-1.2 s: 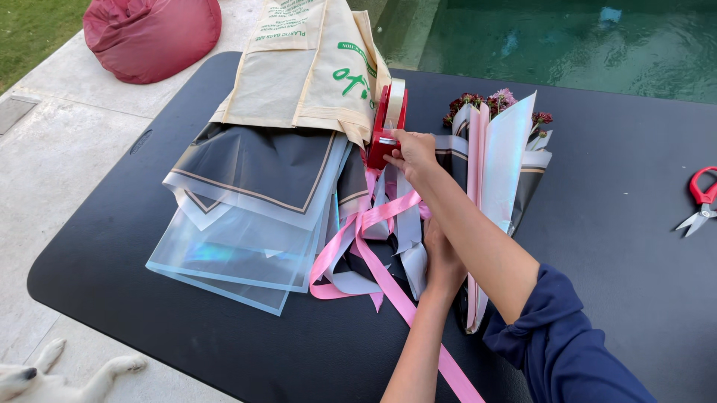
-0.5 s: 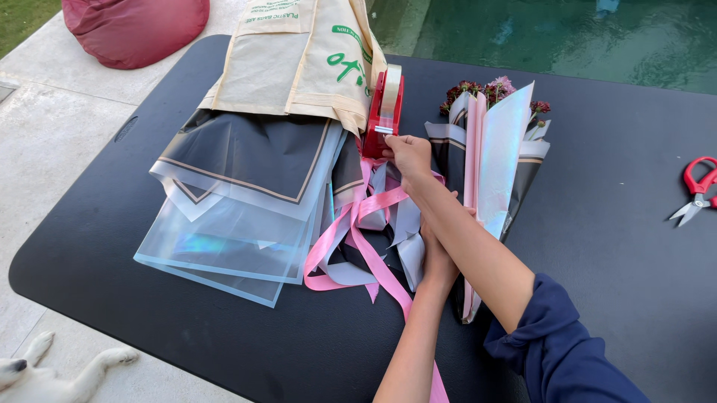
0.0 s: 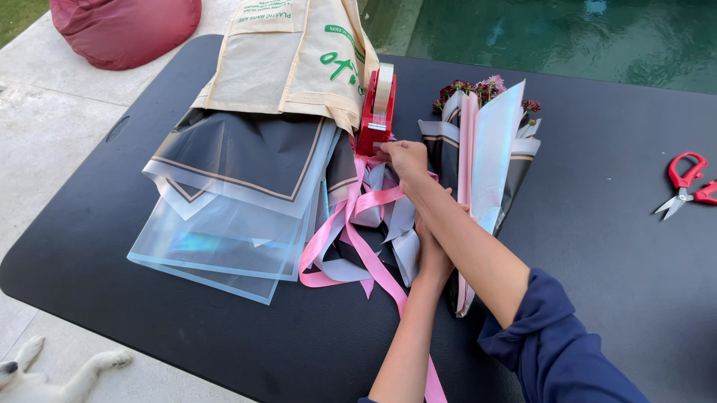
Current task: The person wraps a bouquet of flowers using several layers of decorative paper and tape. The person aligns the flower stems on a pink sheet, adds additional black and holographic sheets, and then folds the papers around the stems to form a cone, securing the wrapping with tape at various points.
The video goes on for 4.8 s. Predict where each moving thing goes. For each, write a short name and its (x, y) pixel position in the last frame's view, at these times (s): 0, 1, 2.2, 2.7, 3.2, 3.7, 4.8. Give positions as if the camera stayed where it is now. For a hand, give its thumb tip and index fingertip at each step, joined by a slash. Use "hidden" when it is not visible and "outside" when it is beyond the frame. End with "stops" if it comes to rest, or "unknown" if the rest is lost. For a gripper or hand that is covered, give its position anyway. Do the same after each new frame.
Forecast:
paper-wrapped flower bouquet: (475, 177) (507, 200) (506, 202) (505, 202) (502, 200) (501, 199) (531, 213)
small strip of clear tape: (379, 146) (518, 209) (505, 225) (504, 229) (500, 227) (501, 224) hidden
left hand: (473, 213)/(461, 200) (512, 246)/(495, 231) (515, 247)/(495, 224) (515, 246)/(497, 235) (513, 245)/(489, 233) (511, 246)/(493, 224) (545, 261)/(503, 228)
right hand: (380, 144)/(379, 144) (515, 217)/(521, 197) (509, 223)/(505, 226) (509, 225)/(504, 227) (501, 223)/(497, 223) (503, 222)/(503, 193) (566, 241)/(570, 226)

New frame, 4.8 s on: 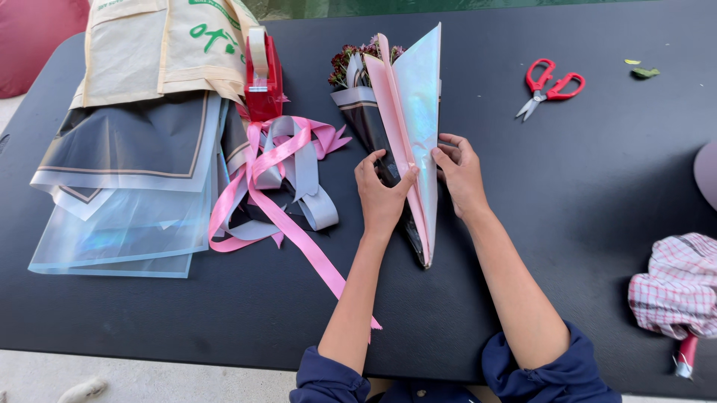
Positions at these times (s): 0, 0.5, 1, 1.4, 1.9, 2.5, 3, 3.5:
paper-wrapped flower bouquet: (401, 132) (424, 146) (424, 147) (424, 148) (426, 146) (441, 154) (444, 151) (435, 154)
left hand: (416, 169)/(382, 152) (440, 184)/(406, 165) (439, 185)/(408, 164) (440, 188)/(410, 166) (416, 177)/(396, 156) (437, 185)/(398, 162) (444, 187)/(401, 160) (404, 187)/(380, 163)
right hand: (433, 149)/(439, 137) (465, 163)/(458, 170) (449, 174)/(456, 171) (449, 176)/(450, 155) (465, 169)/(480, 150) (466, 181)/(481, 160) (462, 174)/(487, 161) (473, 182)/(485, 160)

